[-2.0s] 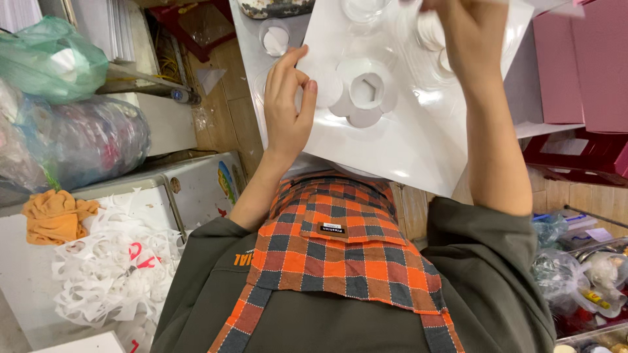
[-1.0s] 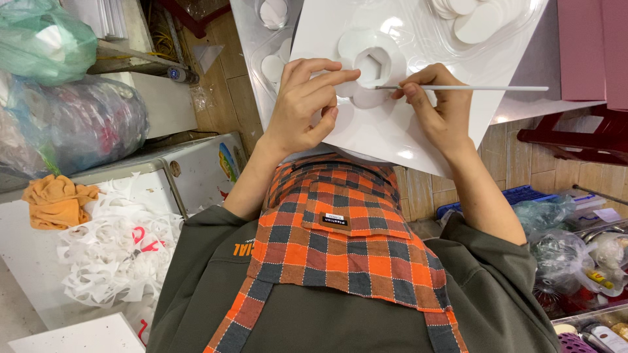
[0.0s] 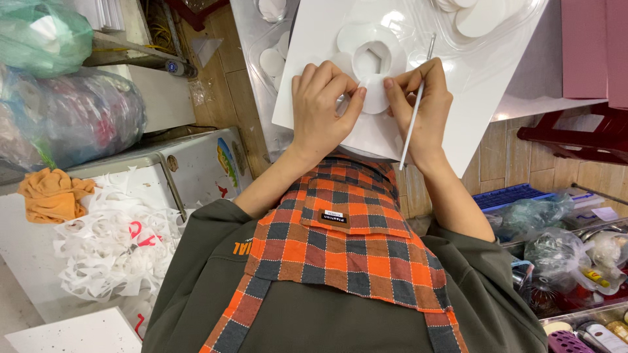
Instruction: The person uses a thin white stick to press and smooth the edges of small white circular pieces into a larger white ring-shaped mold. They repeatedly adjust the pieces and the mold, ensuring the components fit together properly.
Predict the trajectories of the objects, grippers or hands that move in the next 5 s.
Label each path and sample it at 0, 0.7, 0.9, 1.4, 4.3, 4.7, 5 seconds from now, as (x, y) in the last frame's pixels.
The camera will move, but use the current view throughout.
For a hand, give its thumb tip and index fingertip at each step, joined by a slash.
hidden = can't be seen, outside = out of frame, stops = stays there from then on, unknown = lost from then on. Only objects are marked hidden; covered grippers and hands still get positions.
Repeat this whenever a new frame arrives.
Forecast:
thin white glue brush: (417, 103) (410, 97) (408, 95) (401, 89) outside (462, 82) (454, 79)
white paper flower ring: (372, 61) (370, 62) (369, 59) (367, 60) (363, 65) stops
white paper circle: hidden hidden hidden hidden (312, 60) (333, 72) (335, 72)
left hand: (364, 91)/(353, 96) (360, 89)/(349, 95) (359, 86)/(351, 81) (369, 82)/(363, 76) (291, 59)/(305, 68) (313, 70)/(323, 69) (316, 69)/(324, 71)
right hand: (389, 78)/(413, 88) (379, 75)/(407, 82) (378, 73)/(406, 80) (385, 84)/(388, 81) outside (404, 82)/(406, 81) (399, 80)/(401, 81)

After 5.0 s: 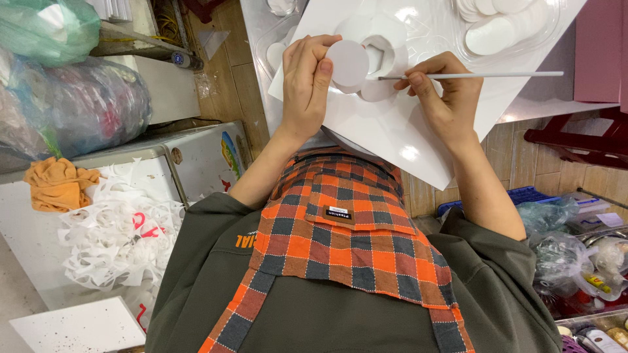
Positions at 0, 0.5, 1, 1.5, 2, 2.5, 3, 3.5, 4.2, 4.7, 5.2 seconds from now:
thin white glue brush: (471, 76) (462, 104) (456, 93) (424, 91) (420, 89) (416, 89) (406, 91) (408, 93) (412, 99) (414, 106) (466, 113)
white paper flower ring: (374, 58) (378, 56) (378, 56) (382, 56) (380, 56) (379, 54) (379, 54) (378, 56) (379, 67) stops
white paper circle: (346, 63) (363, 73) (393, 98) (370, 93) (367, 92) (368, 90) (365, 88) (364, 89) (368, 99) (371, 98) hidden
left hand: (327, 59)/(335, 62) (346, 68)/(344, 73) (371, 82)/(363, 70) (363, 75)/(349, 81) (361, 74)/(348, 79) (372, 81)/(365, 73) (365, 86)/(358, 73) (366, 86)/(358, 76) (370, 93)/(364, 87) (376, 95)/(367, 85) (374, 100)/(363, 84)
right hand: (413, 74)/(414, 75) (427, 79)/(428, 73) (410, 85)/(440, 73) (386, 79)/(411, 76) (383, 79)/(409, 75) (381, 79)/(406, 76) (383, 83)/(394, 86) (384, 84)/(397, 88) (383, 93)/(387, 89) (390, 93)/(397, 96) (458, 91)/(455, 78)

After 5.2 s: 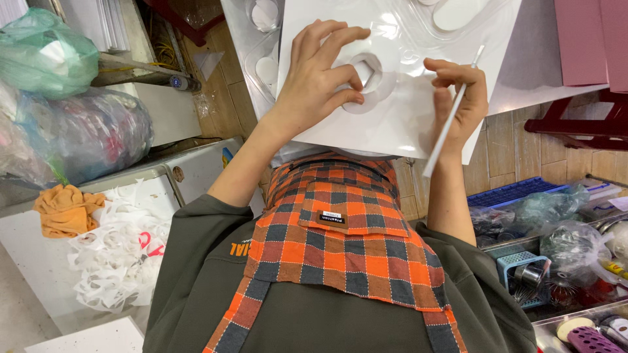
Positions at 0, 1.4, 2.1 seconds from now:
thin white glue brush: (453, 110) hidden (424, 142)
left hand: (362, 103)/(349, 88) (365, 99)/(356, 73) (361, 104)/(354, 65)
right hand: (443, 88)/(440, 76) outside (396, 121)/(393, 111)

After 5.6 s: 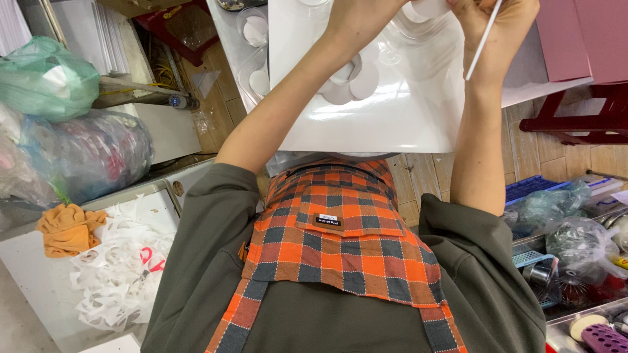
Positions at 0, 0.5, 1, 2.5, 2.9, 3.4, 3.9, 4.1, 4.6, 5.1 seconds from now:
thin white glue brush: (491, 22) (505, 25) (506, 16) (393, 90) (403, 79) (381, 80) (387, 74) (390, 74) (392, 77) (456, 76)
white paper flower ring: (345, 72) (345, 72) (345, 72) (346, 67) (348, 69) (348, 70) (350, 69) (349, 69) (351, 71) (353, 58)
white paper circle: (430, 5) (434, 8) (412, 21) (345, 102) (347, 101) (343, 103) (345, 102) (345, 101) hidden hidden
right hand: outside/(472, 14) outside/(482, 18) outside (356, 85)/(384, 95) (356, 90)/(378, 86) (360, 94)/(372, 97) (357, 90)/(367, 90) (357, 90)/(374, 94) (362, 98)/(370, 87) (422, 66)/(427, 67)

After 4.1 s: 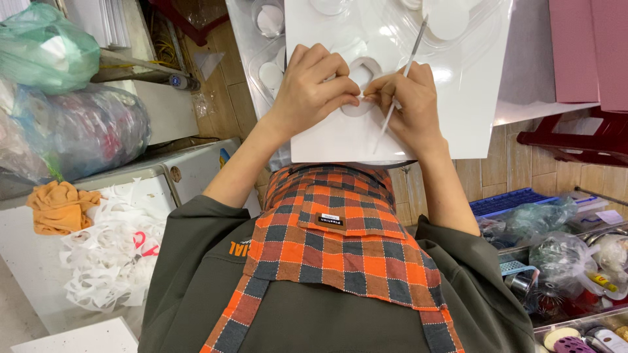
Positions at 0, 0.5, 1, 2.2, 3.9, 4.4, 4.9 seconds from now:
thin white glue brush: (401, 83) (403, 87) (466, 91) (444, 93) hidden hidden hidden
white paper flower ring: (363, 76) (365, 78) (367, 65) (358, 65) (369, 95) stops
white paper circle: hidden hidden hidden hidden (360, 119) (329, 105) (321, 104)
left hand: (360, 103)/(350, 94) (367, 114)/(361, 74) (376, 75)/(390, 42) (348, 94)/(348, 44) (359, 119)/(347, 113) (326, 103)/(331, 94) (315, 100)/(328, 91)
right hand: (367, 96)/(384, 102) (372, 104)/(381, 94) (433, 79)/(438, 80) (406, 86)/(428, 82) (409, 55)/(406, 55) unknown

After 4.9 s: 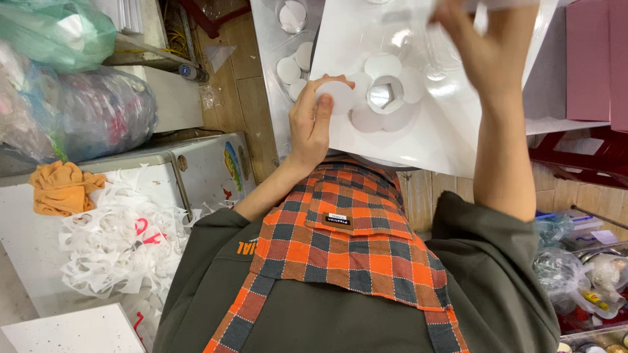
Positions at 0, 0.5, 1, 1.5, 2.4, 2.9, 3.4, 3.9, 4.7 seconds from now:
thin white glue brush: hidden (445, 117) (421, 134) (422, 134) (454, 112) (432, 130) (428, 113) (422, 112) (403, 134)
glossy white board: (427, 67) (427, 67) (427, 67) (427, 67) (427, 67) (414, 73) (414, 73) (412, 74) (406, 75)
white paper circle: (335, 98) (334, 102) (334, 103) (335, 103) (336, 103) (349, 100) (377, 101) (375, 107) (364, 126)
left hand: (329, 93)/(342, 85) (326, 97)/(335, 94) (327, 100)/(334, 94) (327, 99)/(332, 92) (328, 99)/(332, 90) (343, 95)/(357, 80) (376, 101)/(360, 102) (372, 107)/(356, 103) (367, 126)/(357, 118)
right hand: (446, 33)/(445, 35) (412, 103)/(410, 99) (388, 115)/(395, 104) (398, 115)/(394, 112) (430, 99)/(409, 106) (416, 121)/(416, 114) (389, 108)/(418, 109) (385, 103)/(410, 109) (377, 128)/(391, 140)

